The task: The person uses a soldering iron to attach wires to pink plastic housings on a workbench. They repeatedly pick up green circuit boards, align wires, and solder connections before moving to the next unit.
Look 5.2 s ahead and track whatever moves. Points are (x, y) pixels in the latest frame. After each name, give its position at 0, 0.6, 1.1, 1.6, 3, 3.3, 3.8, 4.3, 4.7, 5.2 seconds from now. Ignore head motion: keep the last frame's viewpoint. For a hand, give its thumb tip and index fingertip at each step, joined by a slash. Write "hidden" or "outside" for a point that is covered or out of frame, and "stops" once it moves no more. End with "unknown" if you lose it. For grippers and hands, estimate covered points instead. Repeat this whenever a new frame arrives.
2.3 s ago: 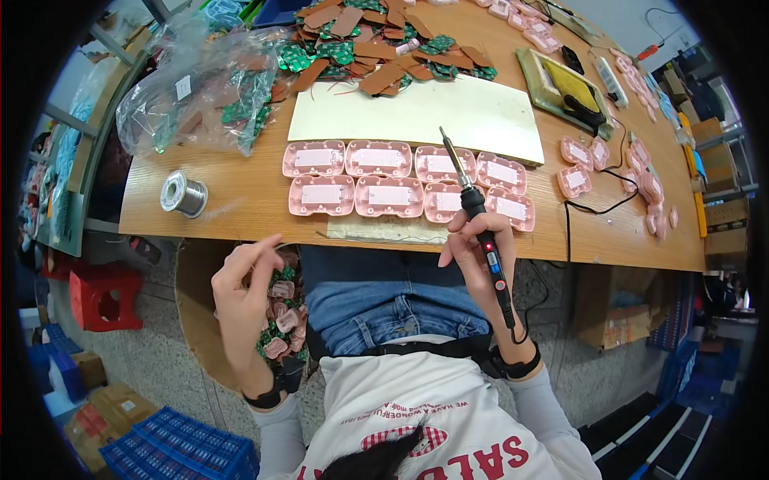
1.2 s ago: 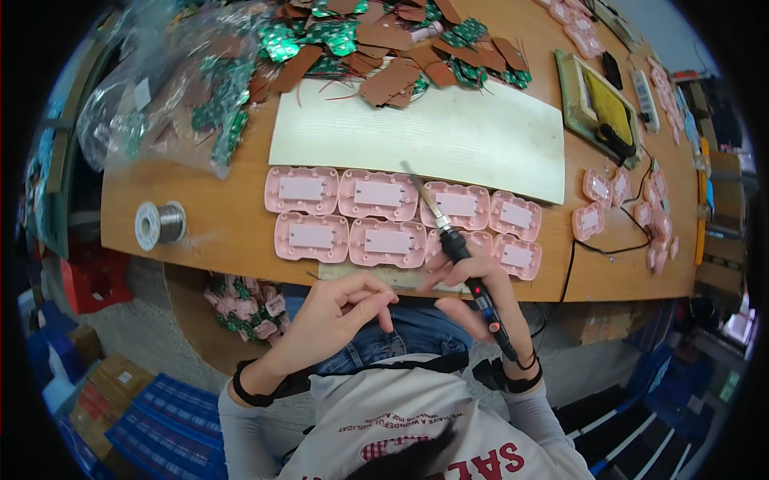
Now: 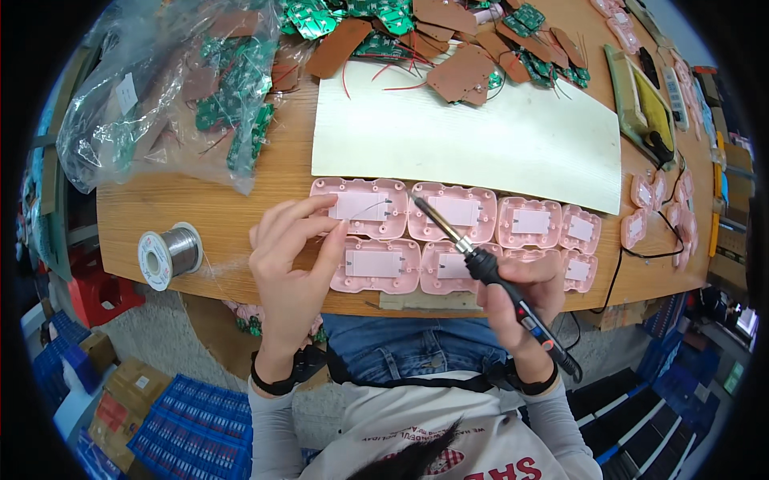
black soldering iron: (484, 266) (465, 267) (462, 266) (480, 274) (486, 302) (479, 314) (474, 314) (481, 323) (475, 326) (468, 329)
thin solder wire strand: (351, 217) (362, 220) (362, 219) (361, 238) (365, 272) (386, 274) (387, 272) (382, 286) (389, 283) (390, 283)
left hand: (340, 233)/(336, 227) (348, 237)/(344, 232) (347, 235)/(343, 230) (345, 251)/(342, 244) (352, 280)/(349, 272) (368, 284)/(367, 280) (369, 283)/(368, 278) (370, 296)/(367, 290) (374, 295)/(372, 289) (375, 293)/(375, 285)
right hand: (482, 288)/(507, 270) (464, 286)/(485, 271) (460, 289)/(479, 273) (484, 293)/(503, 278) (490, 317)/(506, 305) (486, 327)/(500, 318) (478, 331)/(492, 321) (479, 340)/(496, 331) (479, 343)/(493, 334) (473, 346)/(485, 340)

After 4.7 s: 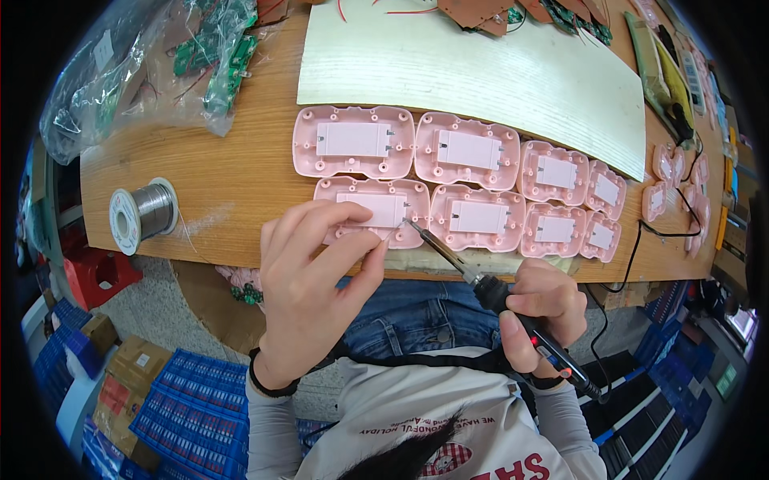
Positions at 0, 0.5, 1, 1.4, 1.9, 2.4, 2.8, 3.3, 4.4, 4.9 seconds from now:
black soldering iron: (493, 293) (484, 295) (533, 291) (584, 248) (564, 229) (562, 226) (574, 247) (561, 241) (569, 281) (563, 280)
thin solder wire strand: (389, 238) (390, 237) (354, 225) (466, 170) (481, 155) (485, 154) (481, 184) (483, 167) (491, 223) (490, 220)
left hand: (371, 252)/(368, 243) (372, 250)/(372, 239) (335, 237)/(337, 234) (443, 181)/(442, 167) (458, 161)/(458, 156) (462, 164)/(462, 156) (460, 195)/(458, 186) (459, 175)/(458, 168) (470, 233)/(475, 222) (469, 227)/(474, 219)
right hand: (496, 314)/(515, 303) (489, 317)/(505, 309) (538, 314)/(560, 298) (596, 266)/(603, 259) (575, 242)/(586, 240) (572, 239)/(585, 237) (578, 264)/(593, 256) (567, 256)/(581, 250) (574, 295)/(590, 287) (570, 295)/(582, 286)

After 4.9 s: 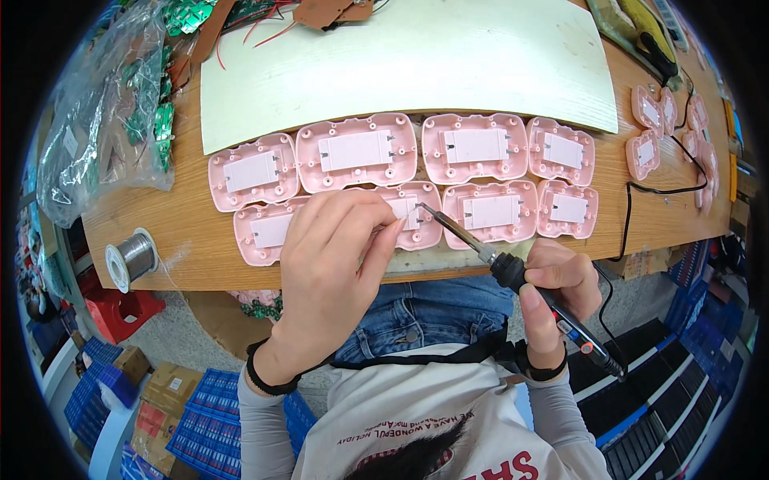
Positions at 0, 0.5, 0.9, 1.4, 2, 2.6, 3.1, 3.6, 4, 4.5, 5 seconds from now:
black soldering iron: (509, 271) (503, 283) (512, 295) (505, 288) (571, 261) (576, 212) (574, 211) (583, 229) (576, 229) (574, 229) (581, 267)
thin solder wire strand: (407, 216) (400, 218) (413, 233) (413, 228) (362, 189) (486, 142) (486, 144) (484, 156) (492, 158) (495, 155) (503, 215)
left hand: (388, 227)/(384, 219) (388, 237)/(378, 228) (393, 247)/(389, 237) (394, 245)/(389, 232) (335, 200)/(342, 190) (465, 148)/(465, 140) (465, 148)/(466, 140) (460, 165)/(464, 153) (471, 161)/(472, 153) (470, 158)/(475, 150) (481, 226)/(489, 213)
right hand: (521, 288)/(536, 276) (505, 304)/(523, 294) (517, 314)/(536, 302) (513, 303)/(531, 293) (588, 279)/(600, 270) (590, 226)/(599, 220) (587, 227)/(598, 221) (591, 245)/(604, 237) (587, 245)/(598, 238) (583, 248)/(597, 239) (592, 284)/(601, 271)

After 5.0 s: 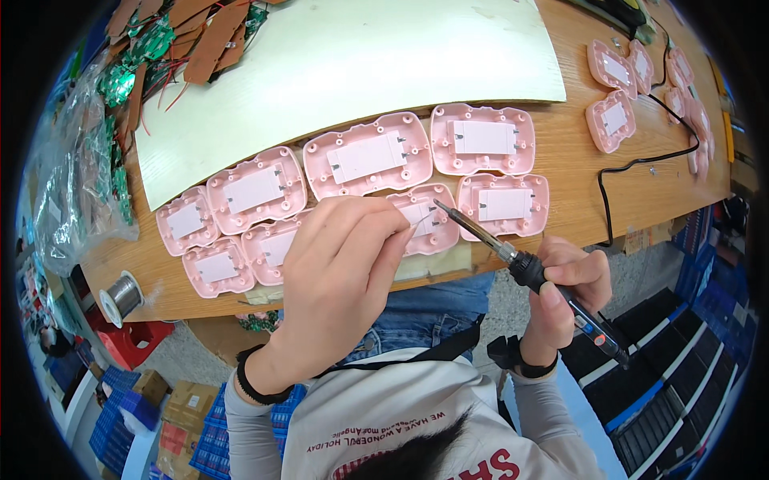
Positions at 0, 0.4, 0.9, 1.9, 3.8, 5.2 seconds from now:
black soldering iron: (527, 270) (534, 275) (572, 263) (575, 217) (589, 214) (571, 219)
thin solder wire strand: (417, 224) (420, 220) (400, 248) (435, 290) (511, 148) (498, 144)
pink plastic housing: (417, 222) (417, 222) (397, 228) (615, 81) stops
left hand: (396, 239)/(396, 226) (395, 226)/(398, 219) (390, 271)/(387, 258) (414, 295)/(411, 290) (492, 156)/(482, 153) (478, 157)/(470, 148)
right hand: (540, 290)/(555, 273) (549, 297)/(565, 280) (588, 280)/(597, 274) (589, 236)/(590, 222) (603, 231)/(609, 226) (580, 238)/(593, 231)

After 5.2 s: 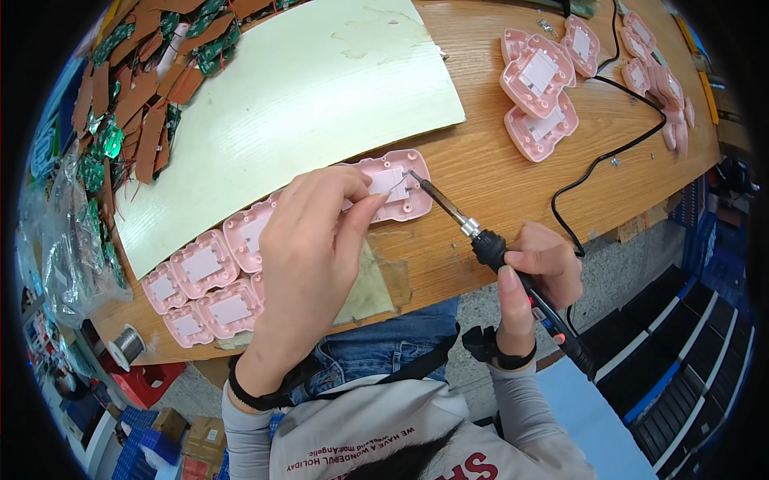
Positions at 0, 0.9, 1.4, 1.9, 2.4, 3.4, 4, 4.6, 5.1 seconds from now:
black soldering iron: (490, 250) (499, 256) (496, 269) (436, 323) (419, 317) (427, 331) (425, 332) (432, 331) (417, 323)
thin solder wire strand: (392, 190) (403, 202) (387, 218) (318, 296) (321, 282) (328, 292) (330, 289) (316, 285) (321, 276)
left hand: (374, 207)/(359, 202) (383, 215)/(367, 209) (364, 231)/(350, 227) (304, 301)/(290, 300) (302, 287)/(295, 287) (316, 302)/(297, 298) (319, 296)/(302, 294) (296, 290)/(287, 288) (312, 286)/(296, 284)
right hand: (504, 268)/(519, 259) (514, 273)/(526, 261) (509, 287)/(526, 279) (454, 336)/(468, 323) (432, 332)/(443, 321) (440, 347)/(454, 337) (439, 346)/(453, 336) (441, 351)/(457, 340) (428, 339)/(446, 329)

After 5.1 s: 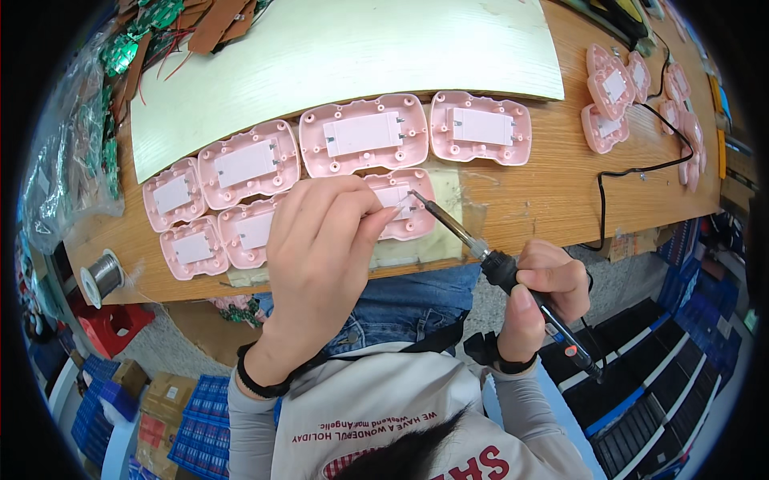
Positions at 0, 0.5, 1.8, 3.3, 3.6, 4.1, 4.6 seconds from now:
black soldering iron: (500, 269) (495, 272) (496, 285) (620, 47) (599, 61) (609, 52) (621, 151)
thin solder wire strand: (399, 205) (404, 202) (410, 218) hidden hidden hidden hidden
left hand: (380, 217)/(369, 209) (382, 211)/(372, 202) (388, 226)/(378, 218) (350, 352)/(356, 330) (263, 359)/(264, 333) (136, 169)/(132, 159) (214, 77)/(225, 34)
right hand: (511, 286)/(528, 278) (505, 293)/(523, 279) (505, 305)/(522, 295) (595, 12)/(605, 12) (600, 44)/(597, 26) (594, 27)/(597, 12) (625, 198)/(612, 189)

